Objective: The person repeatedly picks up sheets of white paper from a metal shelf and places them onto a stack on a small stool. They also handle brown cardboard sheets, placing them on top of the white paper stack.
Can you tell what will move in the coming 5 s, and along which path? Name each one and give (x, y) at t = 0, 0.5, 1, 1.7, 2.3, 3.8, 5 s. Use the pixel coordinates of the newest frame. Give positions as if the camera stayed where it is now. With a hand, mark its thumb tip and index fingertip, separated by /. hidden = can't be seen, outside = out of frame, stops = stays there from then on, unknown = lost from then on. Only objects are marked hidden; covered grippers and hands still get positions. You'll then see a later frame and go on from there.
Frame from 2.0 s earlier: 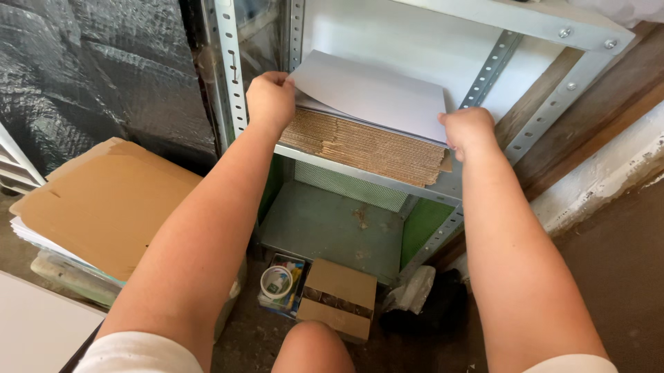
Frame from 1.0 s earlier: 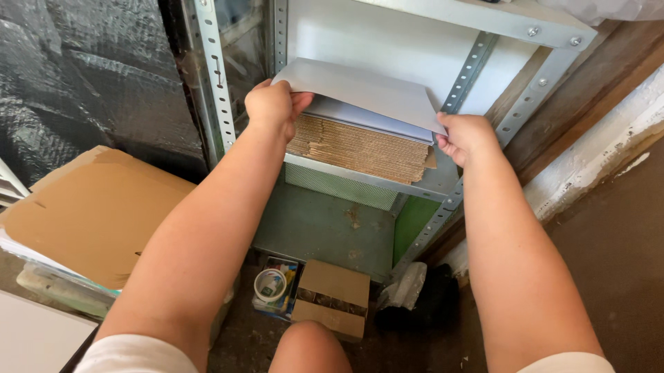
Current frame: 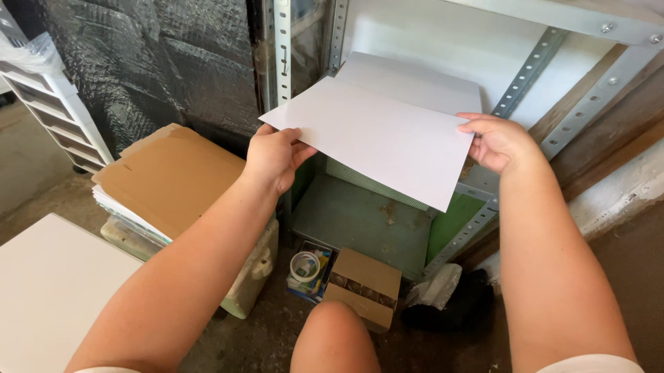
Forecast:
white paper sheet: (371, 137) (312, 182) (123, 226) (52, 287) (68, 290) (80, 290) (80, 286)
left hand: (297, 126)/(287, 120) (215, 159)/(213, 137) outside outside outside (0, 313)/outside (19, 300)/(10, 290)
right hand: (459, 129)/(457, 115) (414, 186)/(401, 161) (244, 225)/(236, 202) (161, 266)/(158, 253) (160, 270)/(159, 256) (164, 280)/(166, 261) (169, 295)/(154, 288)

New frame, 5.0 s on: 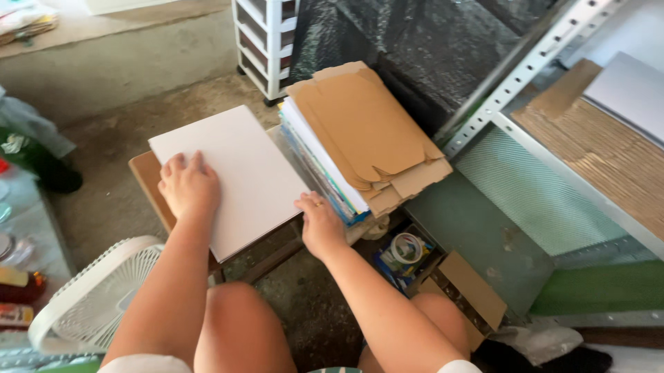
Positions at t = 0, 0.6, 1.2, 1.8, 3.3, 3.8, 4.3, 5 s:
white paper sheet: (633, 95) (633, 95) (633, 95) outside outside (625, 154) (603, 172) (381, 142)
left hand: (205, 168)/(199, 157) (199, 168)/(188, 158) (533, 104)/(526, 104) (559, 97)/(551, 94) (544, 105)/(516, 100) (550, 121)/(503, 90) (534, 121)/(493, 81) (292, 81)/(271, 67)
right hand: (305, 218)/(297, 206) (415, 191)/(409, 180) outside outside outside outside outside (513, 195)/(506, 166)

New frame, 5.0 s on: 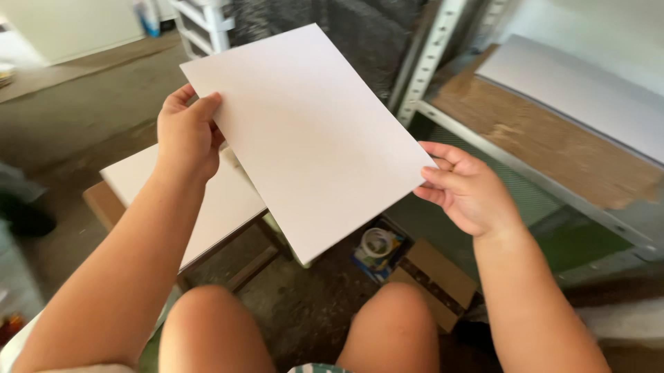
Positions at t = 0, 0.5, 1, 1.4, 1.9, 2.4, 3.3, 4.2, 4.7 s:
white paper sheet: (309, 140) (203, 171) (196, 194) (202, 195) (203, 196) (202, 195) (203, 189) stops
left hand: (214, 94)/(198, 85) (127, 170)/(110, 144) (135, 199)/(118, 179) (139, 200)/(125, 181) (138, 205)/(120, 187) (144, 207)/(135, 187) (170, 192)/(165, 184) (169, 192)/(171, 189) (169, 191)/(172, 182)
right hand: (425, 173)/(420, 148) (280, 182)/(281, 163) (263, 199)/(263, 184) (265, 202)/(266, 187) (266, 208)/(267, 193) (262, 215)/(254, 206) (268, 246)/(255, 211) (270, 245)/(255, 206) (264, 247)/(255, 206)

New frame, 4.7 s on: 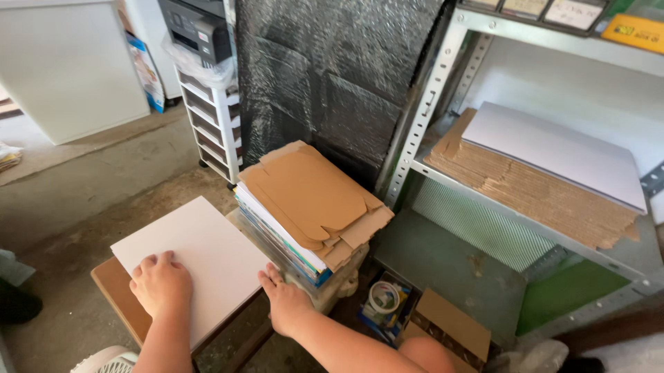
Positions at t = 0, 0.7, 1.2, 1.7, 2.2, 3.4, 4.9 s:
white paper sheet: (555, 153) (555, 153) (555, 153) (554, 145) (564, 144) (546, 160) (236, 238)
left hand: (170, 264)/(172, 255) (313, 170)/(315, 164) (457, 144)/(452, 136) (461, 147)/(458, 137) (461, 147)/(455, 131) (471, 157)/(434, 141) (157, 227)/(141, 207)
right hand: (273, 315)/(261, 272) (571, 182)/(569, 174) (659, 198)/(647, 192) (644, 193)/(639, 191) (654, 172)/(655, 175) (636, 182)/(637, 181) (316, 250)/(313, 220)

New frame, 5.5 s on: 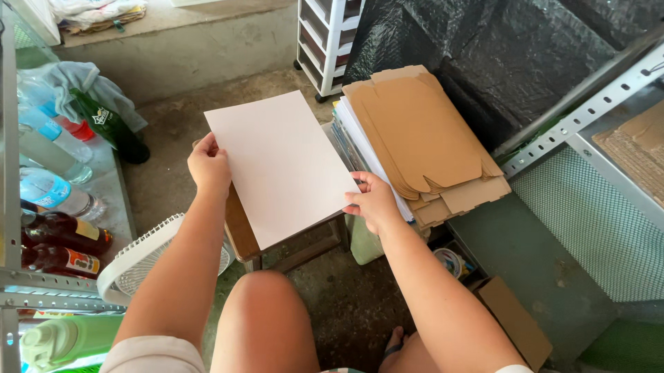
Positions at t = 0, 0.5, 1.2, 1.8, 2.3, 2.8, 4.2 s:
white paper sheet: (280, 166) (280, 169) (284, 172) (299, 172) (365, 177) stops
left hand: (224, 152)/(215, 135) (227, 155)/(219, 141) (218, 163)/(225, 163) (224, 147)/(226, 146) (233, 167)/(232, 156) (496, 81)/(503, 68) outside/(660, 110)
right hand: (346, 195)/(354, 176) (344, 199)/(353, 182) (337, 202)/(343, 187) (358, 223)/(345, 211) (361, 229)/(350, 204) outside outside

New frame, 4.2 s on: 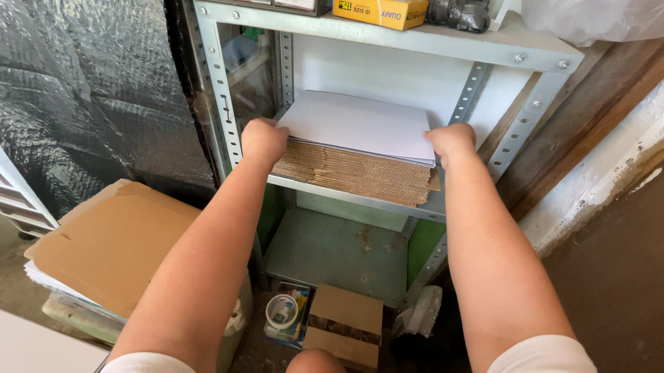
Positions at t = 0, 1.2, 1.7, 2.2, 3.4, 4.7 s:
white paper sheet: (358, 124) (345, 147) (347, 150) (336, 175) outside outside
left hand: (290, 134)/(281, 133) (262, 157)/(249, 157) (281, 173)/(243, 161) (261, 185)/(228, 168) outside outside
right hand: (427, 134)/(444, 136) (421, 158)/(440, 133) (419, 144)/(440, 135) (416, 154)/(415, 136) (136, 335)/(123, 306) (106, 349)/(103, 332)

